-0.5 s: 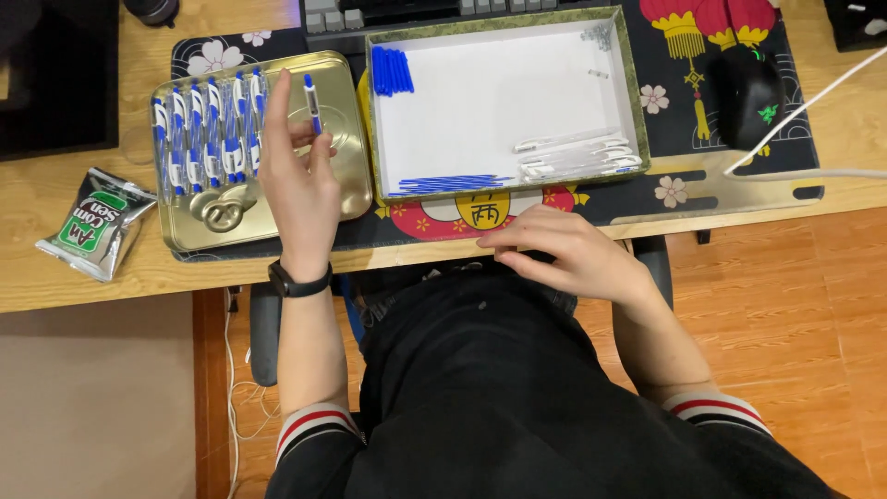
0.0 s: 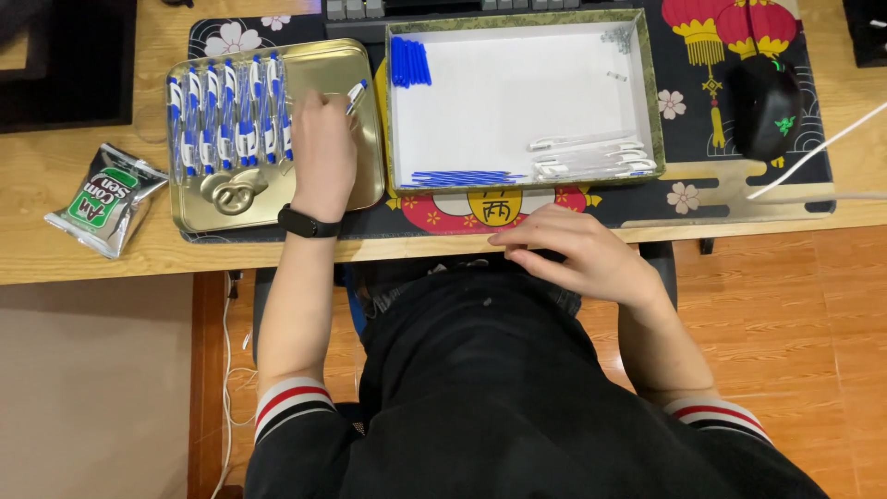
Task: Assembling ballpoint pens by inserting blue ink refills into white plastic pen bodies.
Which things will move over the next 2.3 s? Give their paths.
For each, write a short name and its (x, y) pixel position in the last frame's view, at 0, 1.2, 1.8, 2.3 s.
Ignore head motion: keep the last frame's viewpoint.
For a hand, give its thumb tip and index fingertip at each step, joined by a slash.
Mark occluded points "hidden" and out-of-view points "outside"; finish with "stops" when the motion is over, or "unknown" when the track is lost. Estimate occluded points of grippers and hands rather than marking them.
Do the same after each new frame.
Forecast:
assembled blue and white ballpoint pen: (346, 108) (290, 78) (292, 73) (298, 93)
left hand: (323, 128)/(341, 126) (287, 102)/(291, 102) (288, 97)/(289, 91) (346, 113)/(343, 102)
right hand: (515, 258)/(495, 244) (511, 258)/(491, 244) (517, 249)/(500, 229) (566, 157)/(560, 140)

